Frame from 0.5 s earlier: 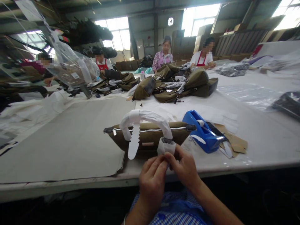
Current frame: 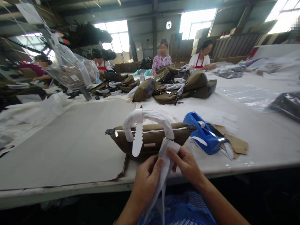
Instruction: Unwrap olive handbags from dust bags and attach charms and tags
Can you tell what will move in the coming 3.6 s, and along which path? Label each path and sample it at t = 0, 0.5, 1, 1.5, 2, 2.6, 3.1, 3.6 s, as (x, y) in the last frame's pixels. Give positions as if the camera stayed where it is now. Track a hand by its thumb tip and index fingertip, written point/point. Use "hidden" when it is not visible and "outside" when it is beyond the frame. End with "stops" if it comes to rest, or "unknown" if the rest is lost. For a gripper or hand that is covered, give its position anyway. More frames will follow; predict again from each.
left hand: (160, 158)/(164, 160) (168, 160)/(166, 154) (171, 163)/(169, 157) (171, 161)/(166, 159) (171, 160)/(166, 160) (170, 160)/(166, 160) (174, 162)/(171, 160) (173, 165)/(172, 164)
right hand: (168, 151)/(168, 157) (173, 146)/(180, 159) (171, 150)/(174, 157) (212, 133)/(210, 132) (225, 127)/(220, 128) (226, 145)/(222, 147) (192, 166)/(189, 167) (169, 148)/(176, 156)

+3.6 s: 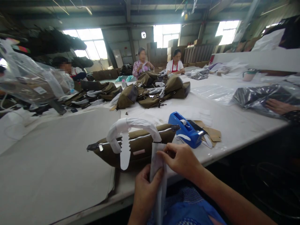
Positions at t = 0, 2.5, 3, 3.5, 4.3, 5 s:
right hand: (158, 152)/(166, 158) (192, 124)/(192, 127) (204, 129)/(202, 133) (191, 156)/(190, 159) (161, 185)/(165, 184) (171, 186)/(164, 169)

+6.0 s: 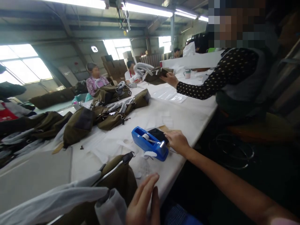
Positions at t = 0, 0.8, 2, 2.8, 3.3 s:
blue tape dispenser: (150, 143) (142, 138) (144, 140) stops
brown cardboard hang tag: hidden (171, 141) (179, 138) (191, 125) (172, 127)
right hand: (166, 136)/(164, 135) (169, 135)/(165, 134) (176, 136)/(175, 132) (191, 127)/(194, 128) (173, 129)/(172, 126)

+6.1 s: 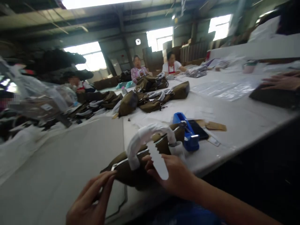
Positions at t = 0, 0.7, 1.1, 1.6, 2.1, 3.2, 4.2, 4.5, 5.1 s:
brown hang tag with barcode label: (150, 164) (148, 179) (146, 184) (143, 183) (149, 180) (141, 175) (140, 174) stops
right hand: (151, 170)/(143, 165) (156, 170)/(152, 171) (147, 175)/(144, 175) (144, 171)/(140, 169) (146, 169)/(142, 165) (141, 169)/(143, 169) (142, 170)/(142, 169) (142, 169)/(141, 170) (143, 171)/(139, 172)

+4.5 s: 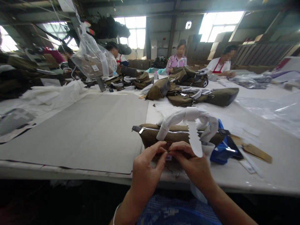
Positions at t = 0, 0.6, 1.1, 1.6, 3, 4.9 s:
olive handbag with white-wrapped handles: (176, 137) (176, 137) (176, 137) (176, 137) (175, 159) (257, 110)
white tissue charm wrap: (207, 153) (207, 153) (207, 153) (207, 153) (186, 151) hidden
left hand: (165, 154)/(166, 143) (164, 155)/(167, 147) (166, 157)/(171, 152) (165, 155)/(164, 145) (179, 149)/(181, 139) (235, 113)/(234, 113)
right hand: (171, 151)/(170, 152) (172, 153)/(169, 152) (176, 154)/(171, 158) (174, 153)/(170, 152) (187, 155)/(187, 136) (287, 107)/(289, 108)

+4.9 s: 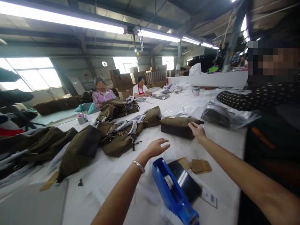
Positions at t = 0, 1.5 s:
left hand: (170, 145)/(170, 142) (145, 202)/(151, 193)
right hand: (190, 120)/(191, 120) (192, 154)/(192, 150)

